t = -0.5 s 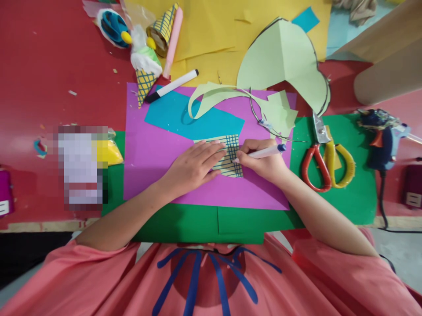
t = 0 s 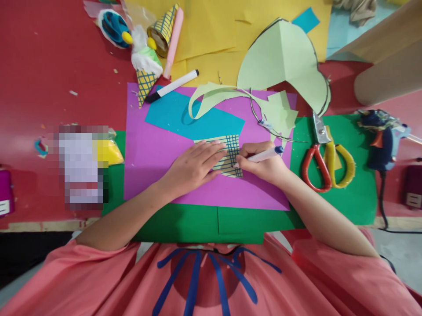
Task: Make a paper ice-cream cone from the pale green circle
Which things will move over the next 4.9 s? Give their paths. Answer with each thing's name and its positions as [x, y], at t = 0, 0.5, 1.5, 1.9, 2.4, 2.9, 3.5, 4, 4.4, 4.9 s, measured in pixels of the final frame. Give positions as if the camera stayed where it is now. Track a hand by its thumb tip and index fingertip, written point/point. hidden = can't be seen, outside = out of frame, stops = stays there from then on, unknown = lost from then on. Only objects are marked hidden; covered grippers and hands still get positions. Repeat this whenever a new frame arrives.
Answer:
pale green paper wedge with blue grid lines: [224, 155] [224, 155] [226, 157] [228, 163] [228, 164] [228, 164] [228, 164] [228, 163] [228, 163] [225, 152]
white marker with blue end: [260, 157] [258, 160] [277, 143] [264, 150] [262, 150] [261, 151] [262, 153] [262, 156] [262, 158] [267, 150]
left hand: [219, 170]/[228, 153] [219, 170]/[228, 154] [217, 172]/[228, 157] [219, 177]/[232, 164] [219, 175]/[231, 163] [219, 175]/[231, 163] [218, 174]/[230, 162] [219, 174]/[228, 162] [218, 174]/[229, 163] [215, 167]/[227, 150]
right hand: [239, 158]/[249, 166] [238, 164]/[251, 170] [255, 134]/[250, 146] [243, 144]/[240, 143] [243, 144]/[237, 144] [243, 146]/[238, 148] [243, 150]/[243, 157] [243, 154]/[242, 162] [243, 156]/[247, 167] [245, 144]/[240, 147]

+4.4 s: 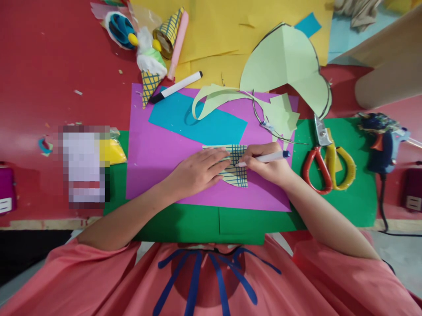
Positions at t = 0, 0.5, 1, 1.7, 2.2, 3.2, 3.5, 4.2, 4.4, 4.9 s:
pale green paper wedge with blue grid lines: [230, 164] [227, 153] [227, 152] [227, 151] [227, 151] [233, 162] stops
white marker with blue end: [264, 159] [269, 152] [263, 156] [263, 159] [261, 164] [268, 147] [265, 149] [264, 149] stops
left hand: [220, 174]/[230, 164] [217, 168]/[229, 151] [218, 169]/[229, 154] [219, 172]/[229, 159] [219, 171]/[229, 159] [222, 180]/[234, 166] stops
right hand: [245, 157]/[249, 167] [247, 145]/[243, 148] [241, 150]/[245, 157] [240, 157]/[248, 168] [239, 164]/[251, 173] [250, 142]/[246, 141] [247, 144]/[243, 143] [245, 145]/[241, 145] [245, 145]/[241, 146] [246, 147]/[244, 151]

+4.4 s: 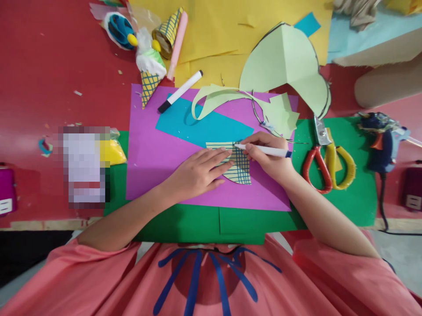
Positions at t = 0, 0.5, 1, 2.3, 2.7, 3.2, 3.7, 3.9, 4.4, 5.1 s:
pale green paper wedge with blue grid lines: [233, 162] [233, 162] [233, 162] [229, 149] [229, 149] [229, 149] [229, 149] [229, 149] [229, 149] [235, 162]
white marker with blue end: [264, 150] [264, 152] [264, 153] [264, 151] [263, 155] [263, 157] [263, 158] [263, 160] [269, 157] [265, 148]
left hand: [221, 179]/[234, 164] [220, 176]/[232, 165] [221, 176]/[231, 164] [218, 170]/[227, 149] [218, 173]/[229, 160] [219, 173]/[229, 160] [218, 172]/[229, 161] [218, 172]/[229, 161] [218, 172]/[230, 161] [221, 183]/[233, 173]
right hand: [245, 145]/[241, 146] [246, 146]/[244, 151] [246, 149]/[245, 156] [244, 148]/[243, 146] [245, 150]/[241, 153] [245, 153]/[243, 161] [245, 157]/[245, 166] [245, 159]/[247, 169] [248, 156]/[248, 165] [246, 141]/[243, 144]

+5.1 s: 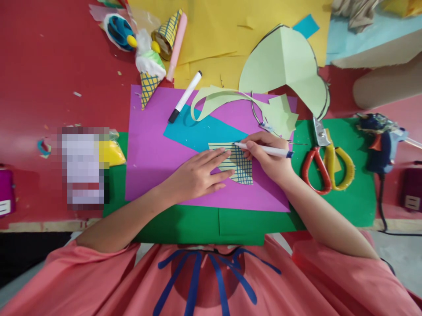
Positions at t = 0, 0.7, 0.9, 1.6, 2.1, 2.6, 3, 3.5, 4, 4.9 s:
pale green paper wedge with blue grid lines: [235, 162] [235, 162] [235, 162] [236, 162] [236, 159] [233, 153] [233, 153] [233, 152] [233, 152] [235, 156]
white marker with blue end: [264, 149] [264, 151] [264, 152] [264, 154] [276, 145] [263, 153] [263, 154] [263, 156] [263, 159] [278, 149]
left hand: [220, 184]/[232, 174] [221, 179]/[231, 166] [222, 178]/[230, 165] [221, 177]/[232, 165] [218, 174]/[230, 162] [217, 170]/[229, 155] [217, 170]/[228, 155] [217, 170]/[228, 155] [217, 170]/[229, 155] [217, 174]/[230, 159]
right hand: [245, 142]/[242, 145] [245, 145]/[242, 149] [245, 146]/[243, 151] [247, 150]/[245, 158] [259, 135]/[251, 147] [243, 147]/[243, 154] [242, 149]/[244, 158] [242, 154]/[244, 161] [243, 157]/[249, 168] [257, 141]/[251, 149]

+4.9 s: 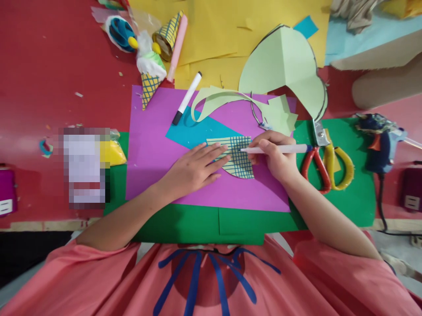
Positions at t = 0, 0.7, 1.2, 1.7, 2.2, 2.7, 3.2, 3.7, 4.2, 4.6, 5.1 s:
pale green paper wedge with blue grid lines: [235, 156] [238, 164] [237, 164] [237, 164] [238, 164] [234, 150] stops
white marker with blue end: [277, 149] [263, 151] [263, 153] [264, 155] [264, 158] [278, 148] [260, 154] [261, 157] [272, 152] [276, 142] [252, 122]
left hand: [217, 174]/[230, 159] [221, 177]/[231, 166] [220, 177]/[230, 166] [220, 177]/[232, 166] [220, 177]/[231, 166] [215, 168]/[226, 155] [215, 167]/[226, 154] [215, 168]/[226, 154] [215, 168]/[226, 154] [221, 180]/[233, 167] [220, 178]/[231, 165]
right hand: [256, 141]/[251, 149] [241, 146]/[241, 147] [242, 148]/[244, 154] [244, 152]/[247, 160] [242, 157]/[249, 166] [256, 138]/[256, 146] [239, 149]/[243, 155] [240, 157]/[248, 167] [247, 151]/[252, 160] [252, 135]/[250, 135] [225, 120]/[236, 130]

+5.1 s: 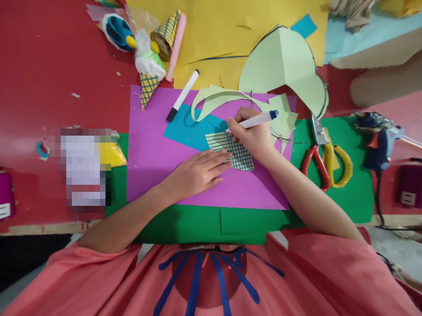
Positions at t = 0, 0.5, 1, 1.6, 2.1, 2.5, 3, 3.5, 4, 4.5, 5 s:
pale green paper wedge with blue grid lines: [233, 151] [233, 151] [233, 151] [233, 150] [233, 149] [232, 149] [233, 149] [240, 159] stops
white marker with blue end: [253, 122] [251, 123] [251, 124] [254, 133] [255, 146] [257, 153] [271, 144] [268, 144] [263, 143] stops
left hand: [222, 178]/[232, 164] [217, 165]/[223, 154] [217, 165]/[223, 154] [216, 164]/[223, 153] [216, 165]/[222, 155] [217, 164]/[223, 154] [216, 165]/[223, 156] [220, 174]/[228, 164] stops
right hand: [226, 119]/[237, 129] [226, 123]/[238, 132] [229, 128]/[241, 136] [230, 135]/[245, 143] [233, 145]/[246, 153] [234, 153]/[246, 163] [240, 144]/[247, 155] [243, 136]/[241, 139] [239, 136]/[241, 143] [237, 138]/[241, 146] [238, 143]/[243, 152]

